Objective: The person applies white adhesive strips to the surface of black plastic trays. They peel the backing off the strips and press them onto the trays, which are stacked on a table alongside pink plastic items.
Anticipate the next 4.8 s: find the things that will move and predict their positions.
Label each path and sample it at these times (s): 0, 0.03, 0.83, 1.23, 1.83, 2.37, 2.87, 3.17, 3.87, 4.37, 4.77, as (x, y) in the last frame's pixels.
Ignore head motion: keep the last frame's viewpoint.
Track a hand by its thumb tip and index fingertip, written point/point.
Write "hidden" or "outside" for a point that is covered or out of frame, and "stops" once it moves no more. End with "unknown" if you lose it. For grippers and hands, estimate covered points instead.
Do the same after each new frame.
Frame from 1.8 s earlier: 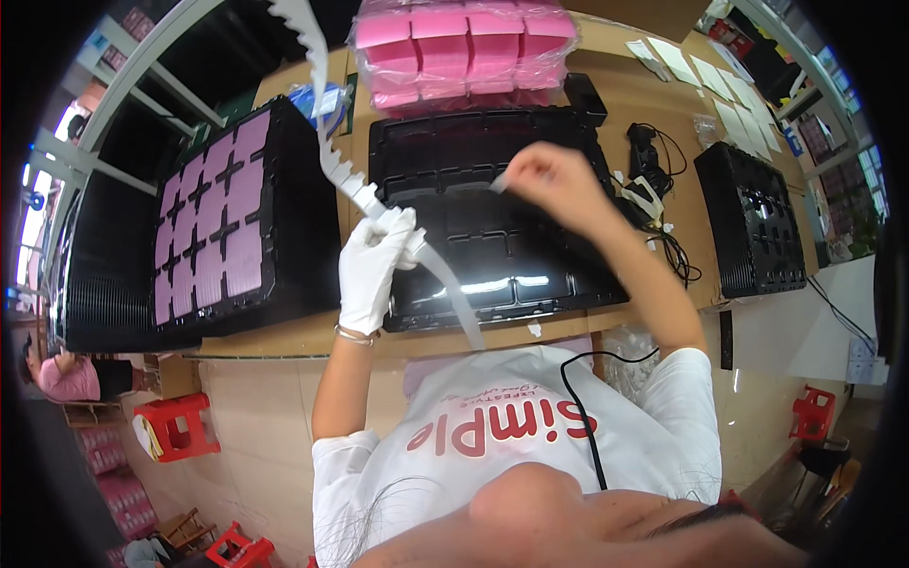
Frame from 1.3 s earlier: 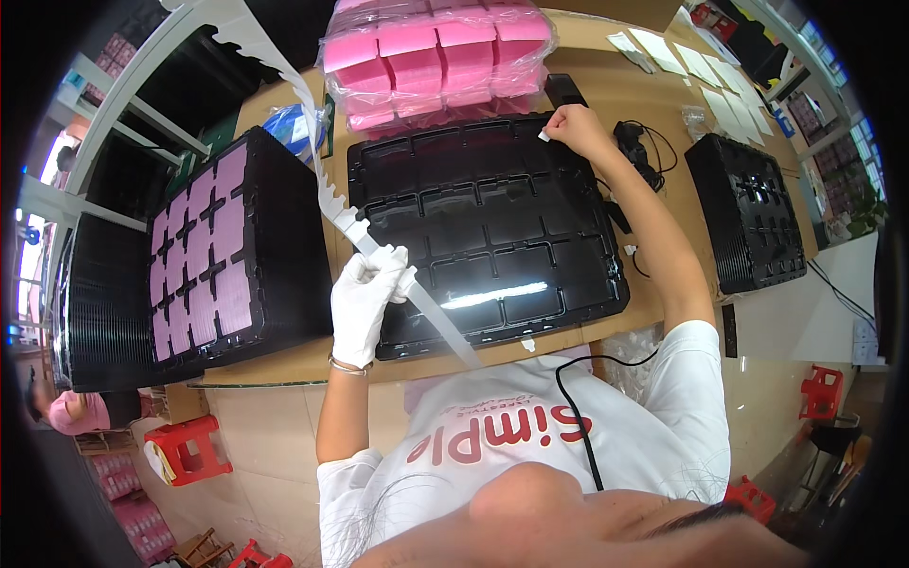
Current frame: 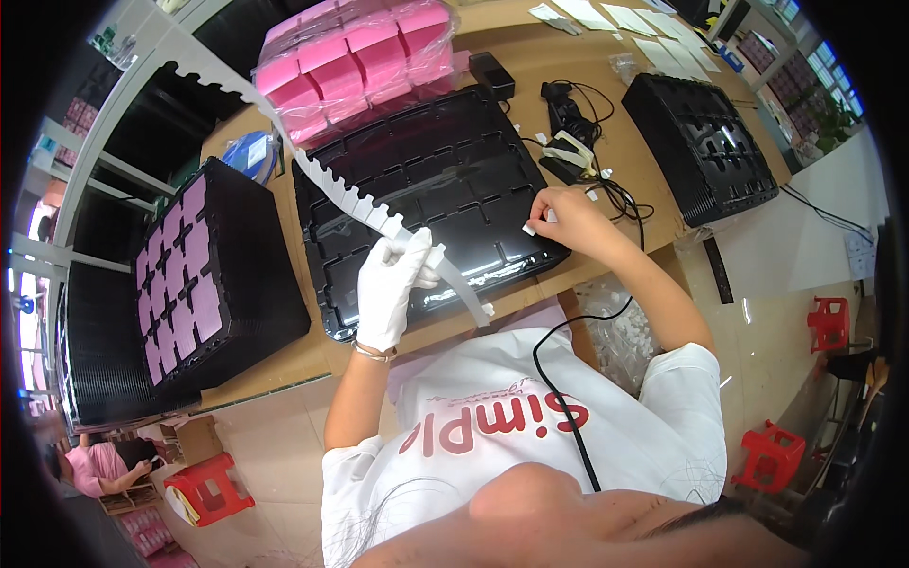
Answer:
long white adhesive tab strip: (338, 193) (339, 193) (318, 247) (279, 200) stops
pink slotted foam sheet: hidden hidden hidden hidden (342, 33) (337, 30) (353, 70) (373, 89) (413, 200) stops
left hand: (422, 236)/(423, 245) (423, 236)/(424, 245) (438, 356)/(433, 335) (311, 224)/(292, 239) (362, 95)/(352, 109) (373, 74)/(377, 43) (272, 136)/(289, 123) (304, 145)/(303, 160) (350, 279)/(315, 267) (325, 262)/(290, 243) (346, 177)/(330, 161)
right hand: (532, 224)/(540, 218) (532, 223)/(539, 216) (661, 297)/(663, 299) (696, 171)/(702, 184) (380, 50)/(376, 39) (360, 21)/(365, 13) (442, 56)/(450, 55) (471, 90)/(474, 90) (527, 213)/(533, 186) (541, 183)/(547, 173) (468, 130)/(462, 108)

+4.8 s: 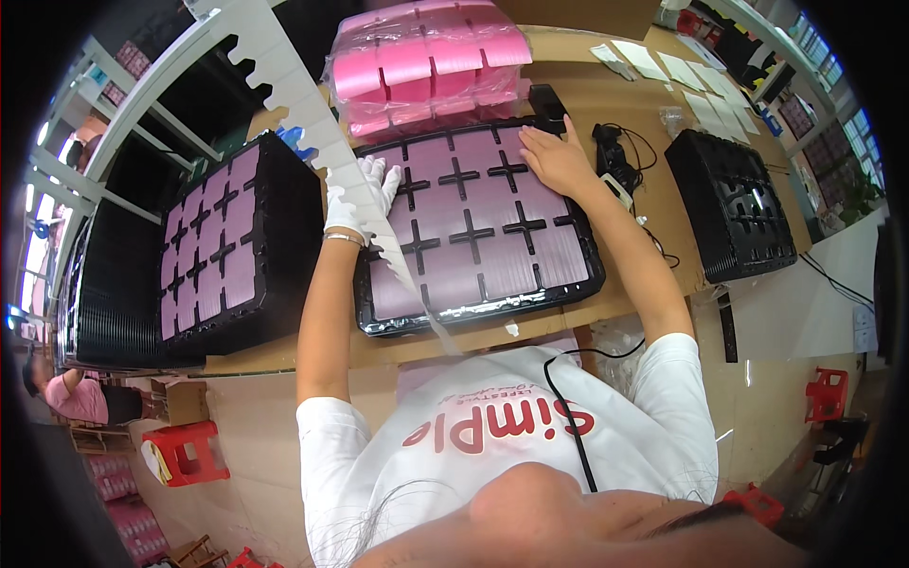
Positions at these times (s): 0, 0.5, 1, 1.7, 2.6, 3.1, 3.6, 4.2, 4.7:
long white adhesive tab strip: (345, 173) (345, 173) (345, 173) (345, 173) (345, 173) (375, 207) (348, 211) (317, 206) (322, 202)
black plastic tray: (469, 220) (469, 220) (467, 223) (221, 218) (203, 248) (212, 245) stops
pink slotted foam sheet: (466, 210) (466, 210) (465, 214) (219, 209) (200, 246) (208, 244) stops
left hand: (399, 180)/(384, 161) (406, 305)/(411, 281) (363, 294)/(347, 284) (138, 296)/(135, 293) (273, 272)/(241, 256) (420, 285)/(421, 268) (390, 268)/(379, 237) (376, 246)/(373, 256) (380, 250)/(377, 257)
right hand: (520, 157)/(518, 135) (568, 277)/(554, 254) (593, 263)/(591, 230) (641, 243)/(628, 211) (599, 240)/(579, 206) (458, 260)/(443, 248) (421, 293)/(418, 286) (384, 166)/(388, 163) (386, 167)/(389, 164)

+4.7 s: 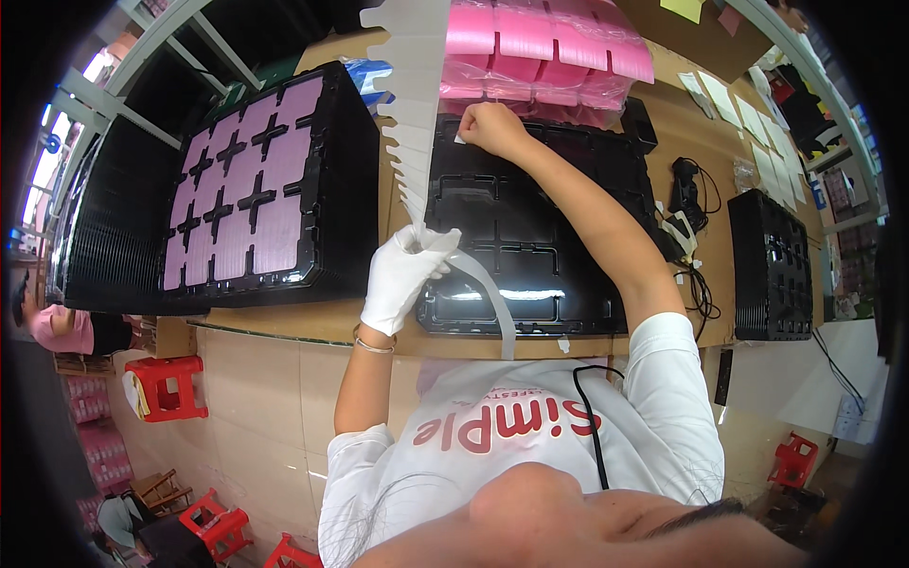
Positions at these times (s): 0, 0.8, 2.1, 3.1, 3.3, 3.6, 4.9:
long white adhesive tab strip: (415, 170) (378, 221) (437, 232) (441, 184) (453, 179) (443, 193) (554, 230)
left hand: (457, 236)/(447, 240) (432, 243)/(434, 245) (467, 241)/(467, 239) (498, 256)/(489, 256) (495, 260)/(487, 257) (491, 261)/(484, 256) (555, 278)/(540, 277)
right hand: (464, 137)/(466, 135) (461, 271)/(462, 264) (491, 271)/(486, 270) (609, 163)/(613, 163) (611, 150)/(617, 147) (611, 154)/(615, 150) (624, 284)/(632, 282)

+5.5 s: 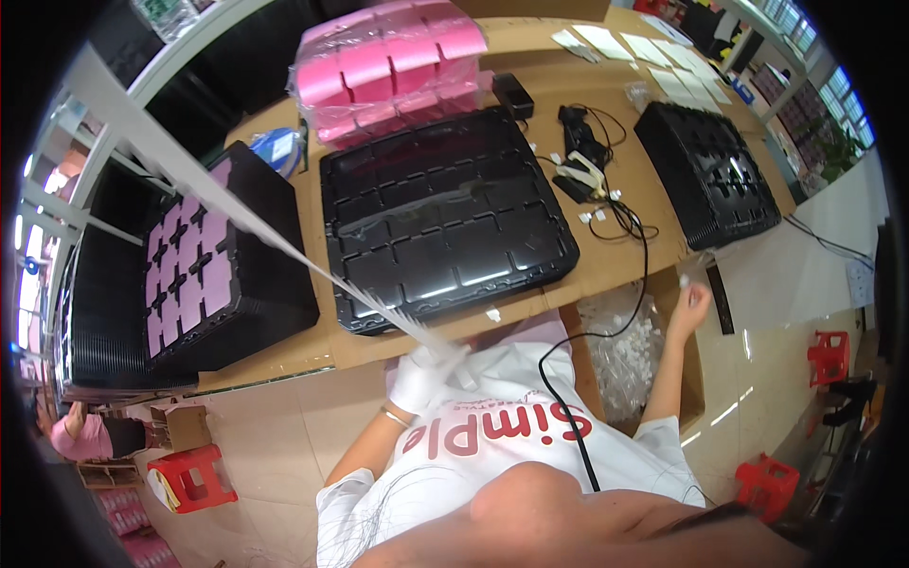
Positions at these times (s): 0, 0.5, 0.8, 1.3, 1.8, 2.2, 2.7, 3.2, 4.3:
long white adhesive tab strip: (284, 244) (319, 173) (322, 183) stops
pink slotted foam sheet: hidden (379, 40) (390, 47) (383, 44) (387, 80) (412, 114) (437, 199) stops
left hand: (463, 358)/(457, 356) (464, 326)/(456, 320) (462, 362)/(450, 354) (332, 245)/(342, 250) (281, 134)/(324, 122) (337, 167)/(334, 189) (359, 271)/(334, 260) (364, 275)/(349, 266) (364, 180)/(347, 172)
right hand: (680, 285)/(684, 287) (569, 117)/(570, 97) (421, 67)/(415, 57) (406, 31)/(411, 26) (439, 103)/(451, 72) (511, 120)/(517, 111) (539, 220)/(548, 196) (533, 220)/(535, 204) (496, 144)/(498, 127)

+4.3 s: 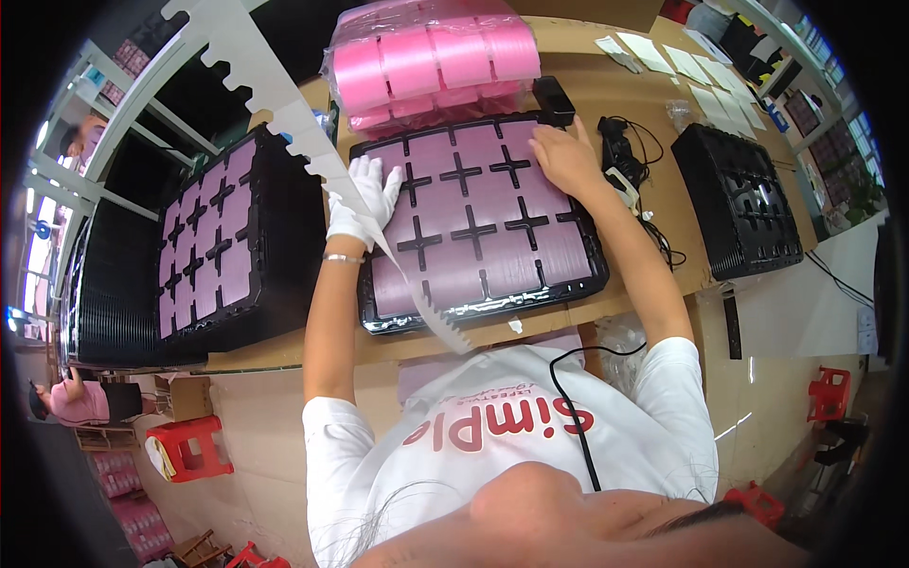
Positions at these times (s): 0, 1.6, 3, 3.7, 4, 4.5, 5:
long white adhesive tab strip: (335, 173) (335, 173) (283, 263) (358, 213) (362, 226) (328, 225) (341, 224)
black plastic tray: (472, 219) (213, 218) (212, 238) stops
pink slotted foam sheet: (467, 207) (209, 214) (207, 236) stops
left hand: (394, 174)/(376, 163) (142, 295)/(143, 288) (337, 269)/(359, 250) (408, 285)/(411, 285) (382, 274)/(388, 275) (379, 278)/(383, 282) (385, 282)/(388, 280)
right hand: (534, 150)/(537, 131) (636, 237)/(622, 203) (446, 338)/(440, 317) (439, 327)/(443, 319) (438, 325)/(438, 318) (386, 163)/(390, 159) (390, 160)/(393, 155)

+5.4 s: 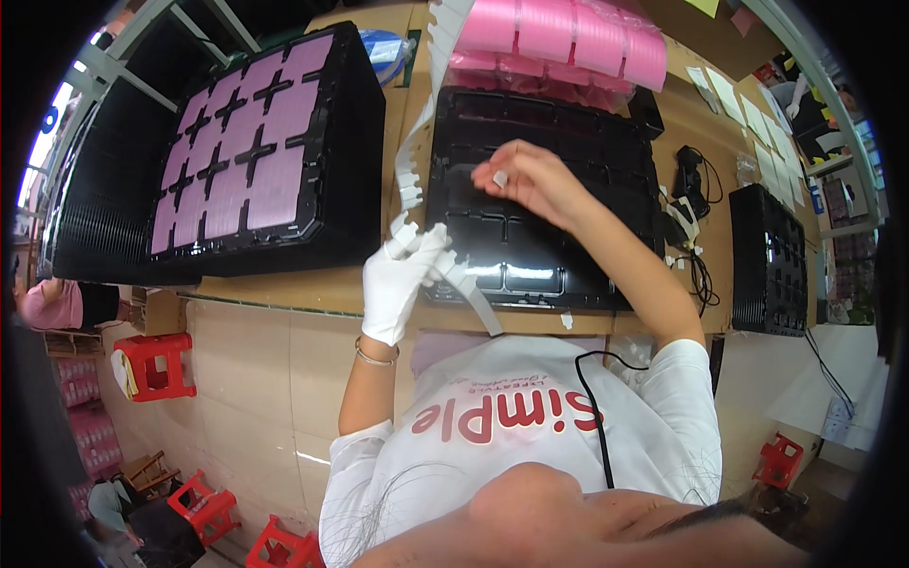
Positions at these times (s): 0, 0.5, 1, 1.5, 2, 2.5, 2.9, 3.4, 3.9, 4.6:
long white adhesive tab strip: (405, 173) (405, 182) (392, 186) (414, 180) (430, 147) (426, 146) (429, 158) (460, 172) (444, 171) (464, 175)
small white adhesive tab: hidden hidden hidden hidden (596, 171) (615, 141) (619, 219) hidden hidden hidden
left hand: (440, 234)/(441, 235) (421, 241)/(424, 242) (434, 253)/(429, 249) (443, 244)/(447, 252) (477, 230)/(475, 238) (487, 235)/(481, 239) (502, 235)/(496, 245) (540, 254)/(526, 254) (539, 258)/(524, 259) (409, 271)/(387, 282)
right hand: (503, 162)/(493, 162) (469, 300)/(475, 290) (467, 254)/(472, 245) (492, 263)/(478, 256) (605, 174)/(605, 170) (618, 140)/(623, 139) (626, 206)/(618, 204) (559, 308)/(562, 303) (633, 266)/(638, 265) (718, 374)/(728, 375)

